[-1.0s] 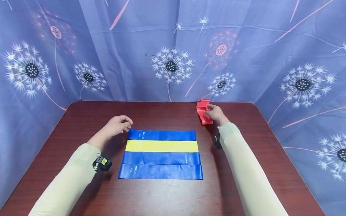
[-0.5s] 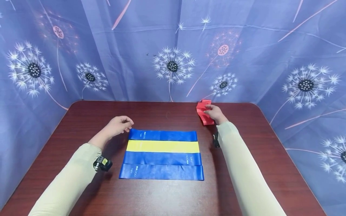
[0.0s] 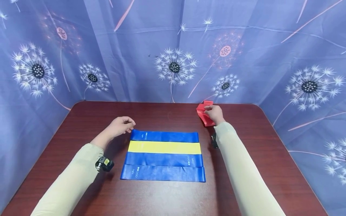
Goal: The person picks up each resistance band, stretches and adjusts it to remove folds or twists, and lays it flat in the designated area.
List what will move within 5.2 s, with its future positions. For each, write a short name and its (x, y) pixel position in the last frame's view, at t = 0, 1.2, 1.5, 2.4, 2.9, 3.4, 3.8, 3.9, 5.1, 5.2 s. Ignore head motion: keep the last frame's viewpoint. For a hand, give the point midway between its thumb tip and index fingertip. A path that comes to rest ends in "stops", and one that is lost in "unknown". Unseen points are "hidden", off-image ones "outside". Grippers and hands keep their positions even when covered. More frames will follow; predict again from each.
red resistance band: (205, 113) (201, 114) (197, 113) (191, 115) (193, 117) (175, 119) (178, 120) (179, 120) (171, 122) (170, 122)
left hand: (136, 125) (159, 118) (171, 113) (186, 103) (175, 111) (163, 112) (161, 113) (161, 114) (146, 116) (144, 116)
right hand: (206, 110) (205, 106) (201, 105) (190, 108) (179, 119) (196, 117) (206, 114) (207, 114) (205, 121) (205, 121)

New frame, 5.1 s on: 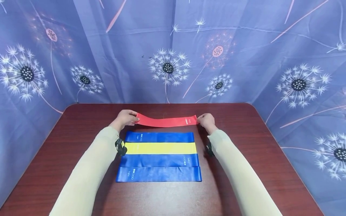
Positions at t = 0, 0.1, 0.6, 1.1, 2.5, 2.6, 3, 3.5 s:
red resistance band: (166, 122) (165, 122) (164, 123) (163, 124) (161, 127) stops
left hand: (140, 117) (139, 118) (135, 121) (134, 123) (130, 126) stops
right hand: (200, 121) (199, 121) (198, 122) (199, 124) (195, 129) stops

